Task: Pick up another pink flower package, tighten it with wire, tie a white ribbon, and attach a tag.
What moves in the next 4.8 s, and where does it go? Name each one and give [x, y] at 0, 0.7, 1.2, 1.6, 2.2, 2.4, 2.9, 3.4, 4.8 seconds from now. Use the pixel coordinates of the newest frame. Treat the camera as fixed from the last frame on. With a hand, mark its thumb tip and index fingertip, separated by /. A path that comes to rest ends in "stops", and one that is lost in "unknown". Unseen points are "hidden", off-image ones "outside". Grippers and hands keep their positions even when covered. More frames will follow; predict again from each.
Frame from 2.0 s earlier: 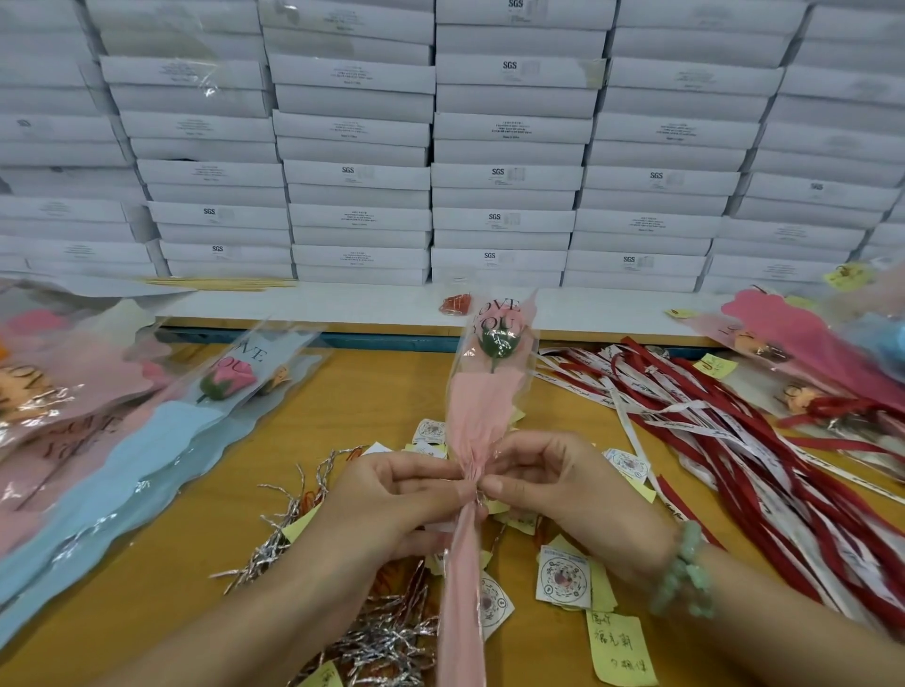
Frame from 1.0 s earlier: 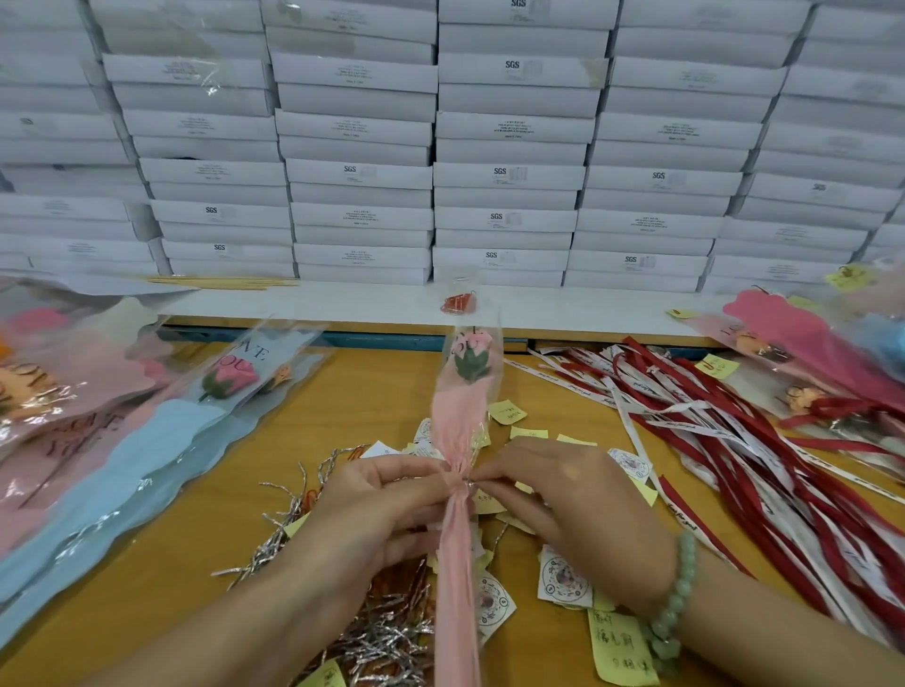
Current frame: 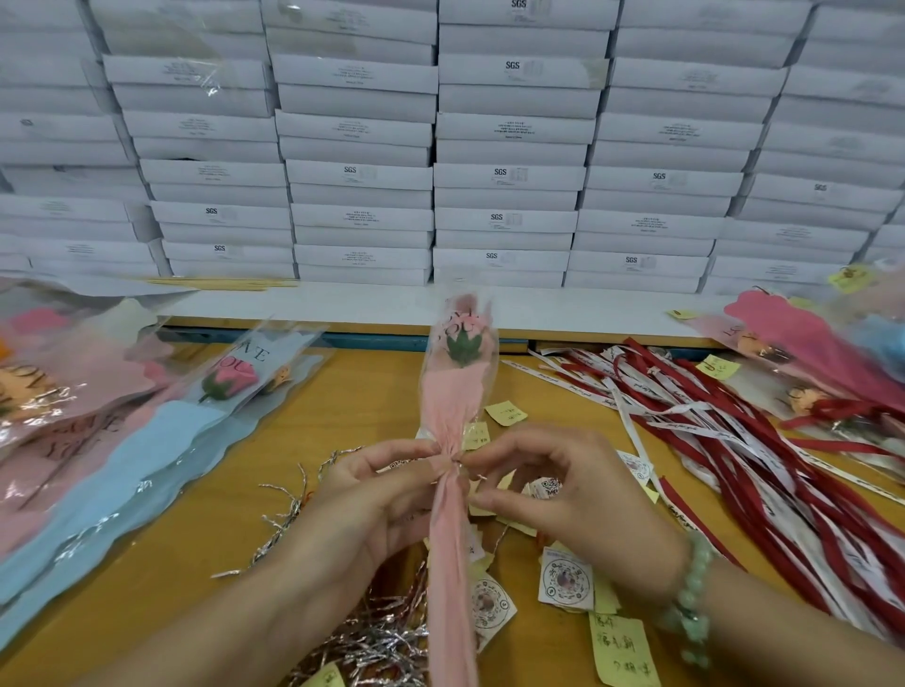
pink wrapped rose package: [450, 428] [467, 443] [472, 436] [461, 436] [468, 430] [470, 430] [438, 487] [406, 517] [473, 515]
silver wire twist tie: [455, 466] [466, 477] [476, 477] [468, 476] [468, 480] [471, 481] [442, 531] [388, 572] [470, 578]
left hand: [450, 477]/[447, 452] [458, 493]/[463, 473] [471, 496]/[462, 468] [465, 496]/[460, 472] [468, 500]/[459, 461] [470, 500]/[460, 467] [442, 463]/[461, 437] [446, 467]/[462, 455] [468, 492]/[456, 412]
right hand: [470, 497]/[459, 470] [475, 478]/[475, 488] [472, 483]/[471, 490] [476, 476]/[475, 493] [460, 499]/[458, 514] [461, 497]/[468, 513] [445, 555]/[458, 568] [504, 490]/[531, 544] [539, 413]/[539, 431]

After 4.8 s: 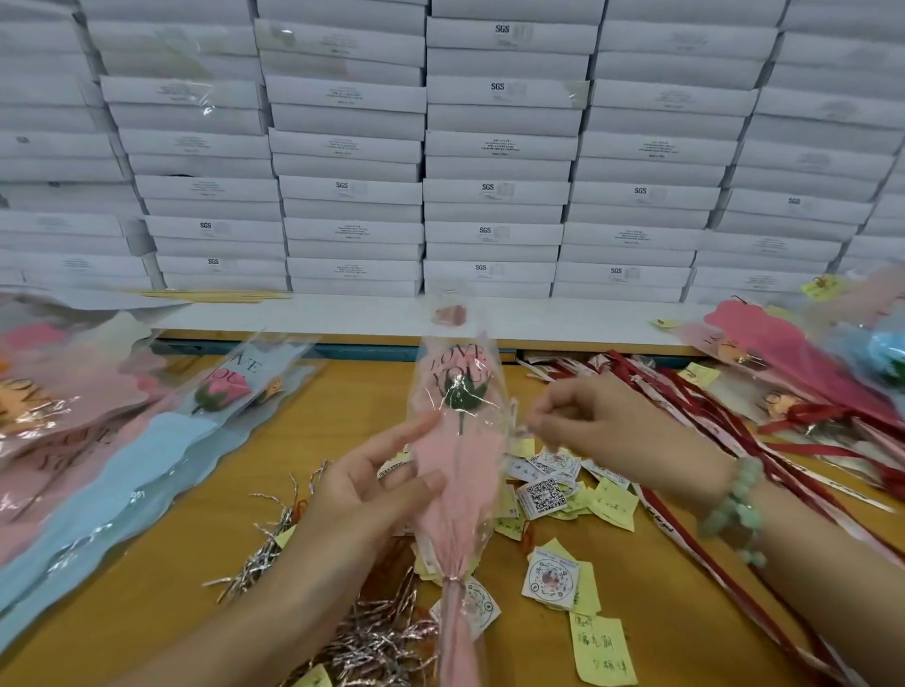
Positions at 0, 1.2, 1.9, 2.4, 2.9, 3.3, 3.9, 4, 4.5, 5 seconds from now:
pink wrapped rose package: [455, 518] [477, 511] [490, 535] stops
silver wire twist tie: [452, 579] [482, 557] [489, 579] stops
white printed ribbon: [544, 429] [613, 580] [420, 515] [487, 457] [475, 456] [464, 475] [469, 505] [470, 504] [483, 489] [489, 485]
left hand: [451, 497]/[441, 420] [399, 456]/[407, 478] [231, 213]/[272, 190] [475, 447]/[510, 370] [473, 486]/[455, 459] [485, 517]/[496, 472] [478, 486]/[483, 488] [473, 487]/[470, 478] [479, 501]/[476, 486] [478, 499]/[478, 490]
right hand: [521, 421]/[521, 437] [466, 508]/[498, 532] [517, 463]/[566, 494] [445, 492]/[441, 517] [494, 424]/[506, 449] [498, 394]/[449, 431] [469, 486]/[475, 481] [474, 492]/[483, 487] [473, 500]/[476, 492] [499, 483]/[490, 493]

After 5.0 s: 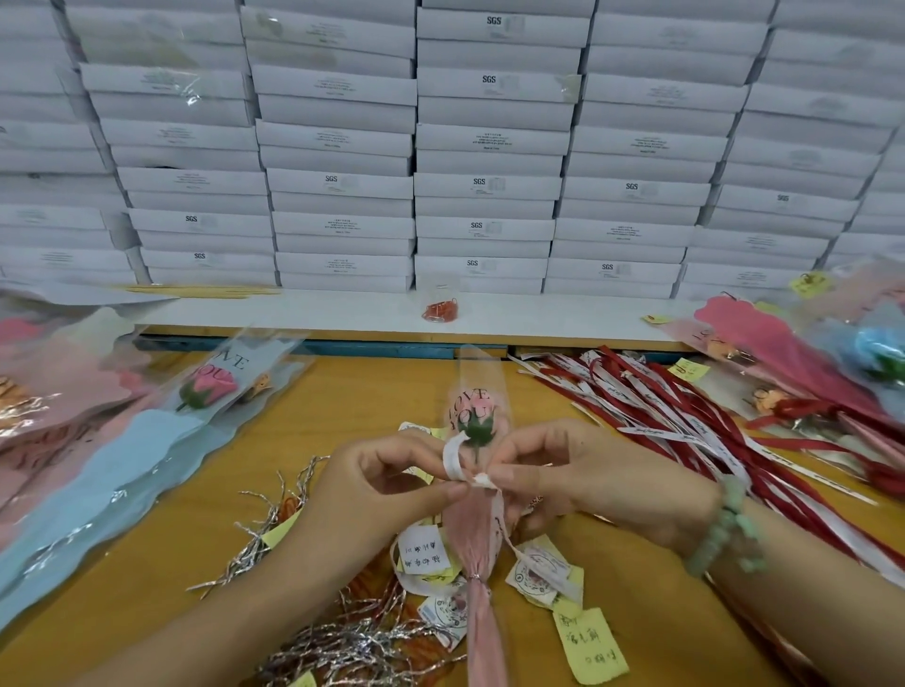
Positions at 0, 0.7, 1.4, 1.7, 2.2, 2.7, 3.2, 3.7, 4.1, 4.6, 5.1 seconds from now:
white printed ribbon: [478, 482] [496, 561] [486, 571] [487, 570] [487, 572] [491, 572] [488, 548] [497, 555] [492, 552] stops
left hand: [467, 496]/[467, 487] [413, 571]/[396, 561] [411, 542]/[401, 499] [436, 622]/[435, 586] [437, 577]/[447, 542] [492, 493]/[508, 457] [523, 581]/[536, 538] [489, 527]/[503, 540] [486, 518]/[483, 541] [488, 519]/[483, 537] [492, 537]/[474, 533]
right hand: [488, 479]/[479, 490] [591, 526]/[604, 540] [554, 535]/[545, 514] [507, 559]/[508, 547] [516, 548]/[527, 526] [512, 529]/[537, 523] [516, 484]/[489, 494] [520, 494]/[503, 496] [494, 552]/[489, 540] [497, 538]/[508, 547] [485, 564]/[493, 562]

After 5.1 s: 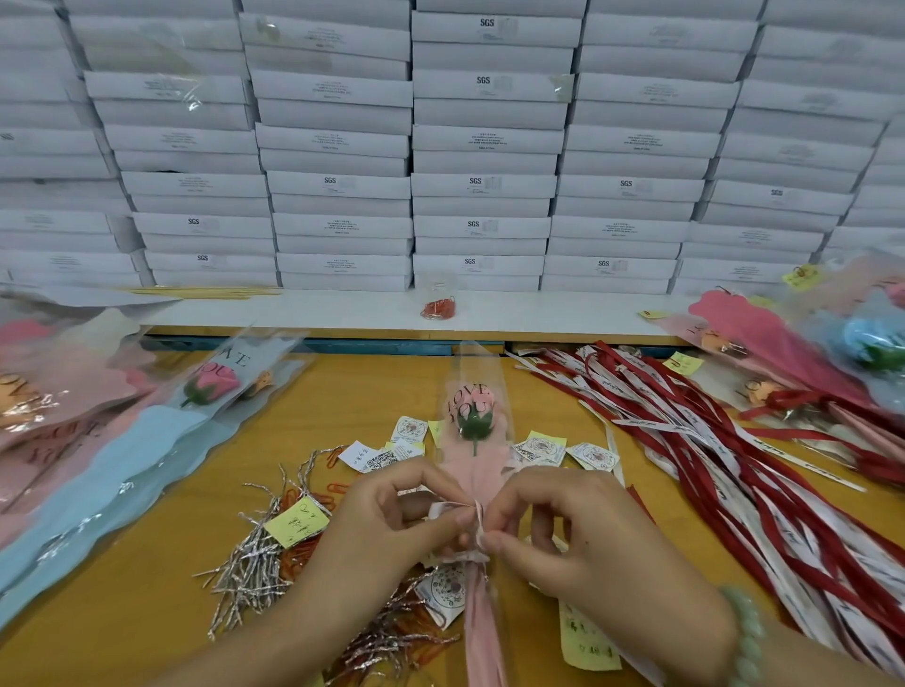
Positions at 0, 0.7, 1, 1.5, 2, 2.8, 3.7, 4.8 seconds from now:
pink wrapped rose package: [478, 493] [478, 493] [478, 493] [478, 493] [478, 493] [478, 493] [500, 500] [465, 646]
white printed ribbon: [478, 533] [503, 539] [504, 532] [495, 547] [516, 550] [535, 552] [526, 558] hidden
yellow handwritten paper tag: [587, 640] [587, 640] [587, 640] [587, 640] [587, 640] [587, 640] [587, 640] [599, 557]
left hand: [484, 521]/[467, 517] [497, 548]/[504, 552] [492, 545]/[494, 554] [473, 555]/[482, 564] [488, 586]/[487, 577] [488, 618]/[502, 549] [450, 452]/[427, 418] [473, 556]/[427, 406]
right hand: [476, 545]/[484, 544] [491, 543]/[490, 506] [498, 528]/[495, 511] [493, 538]/[495, 517] [536, 515]/[533, 495] [542, 485]/[543, 461] [510, 483]/[525, 476] [588, 584]/[581, 525]

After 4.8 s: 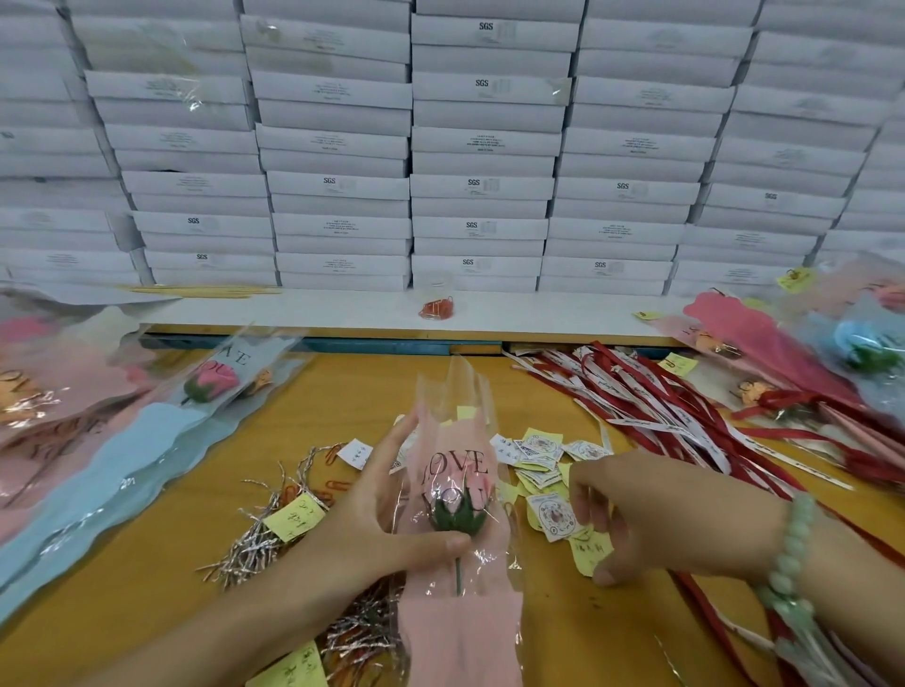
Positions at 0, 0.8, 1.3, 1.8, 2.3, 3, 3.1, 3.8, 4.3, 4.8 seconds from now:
yellow handwritten paper tag: [591, 551] [588, 550] [590, 547] [587, 491] [536, 423] [460, 352] [461, 355] [467, 365] [462, 371] [469, 410]
right hand: [581, 578]/[575, 522] [582, 574]/[578, 518] [586, 558]/[583, 521] [565, 471]/[556, 454] [510, 402]/[513, 393] [470, 352]/[477, 345] [470, 355]/[477, 352] [465, 380]/[462, 383] [478, 362]/[459, 390] [468, 382]/[479, 368]

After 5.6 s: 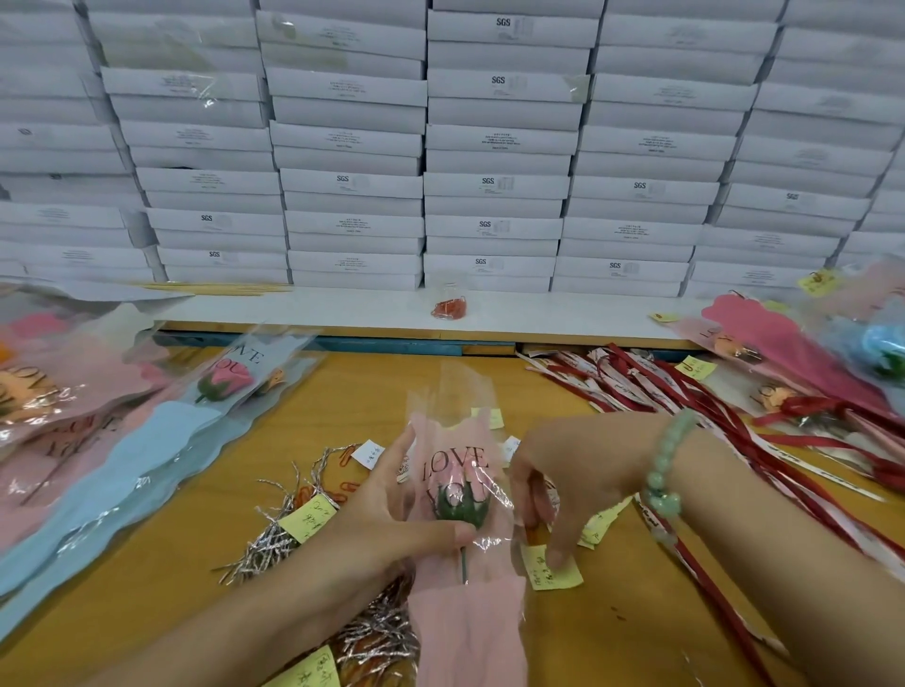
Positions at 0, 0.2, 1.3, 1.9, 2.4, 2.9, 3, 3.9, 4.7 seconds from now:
pink wrapped rose package: [468, 618] [467, 619] [481, 634] [488, 650] [485, 655] stops
yellow handwritten paper tag: [552, 567] [553, 568] [479, 382] [469, 414] [457, 432] [460, 435] [460, 435] [454, 436] [449, 433]
red paper clip: hidden hidden hidden hidden hidden hidden hidden [471, 386] [450, 401]
left hand: [472, 567]/[425, 414] [472, 562]/[424, 414] [488, 567]/[439, 414] [457, 393]/[465, 388] [453, 427]/[466, 409] [458, 430]/[466, 409] [458, 430]/[467, 407] [450, 424]/[451, 416] [447, 422]/[440, 407]
right hand: [539, 565]/[528, 528] [529, 551]/[527, 513] [480, 369]/[477, 378] [461, 398]/[470, 384] [542, 467]/[546, 468] [519, 503]/[526, 499] [533, 489]/[533, 489] [467, 367]/[468, 375] [446, 384]/[448, 390]

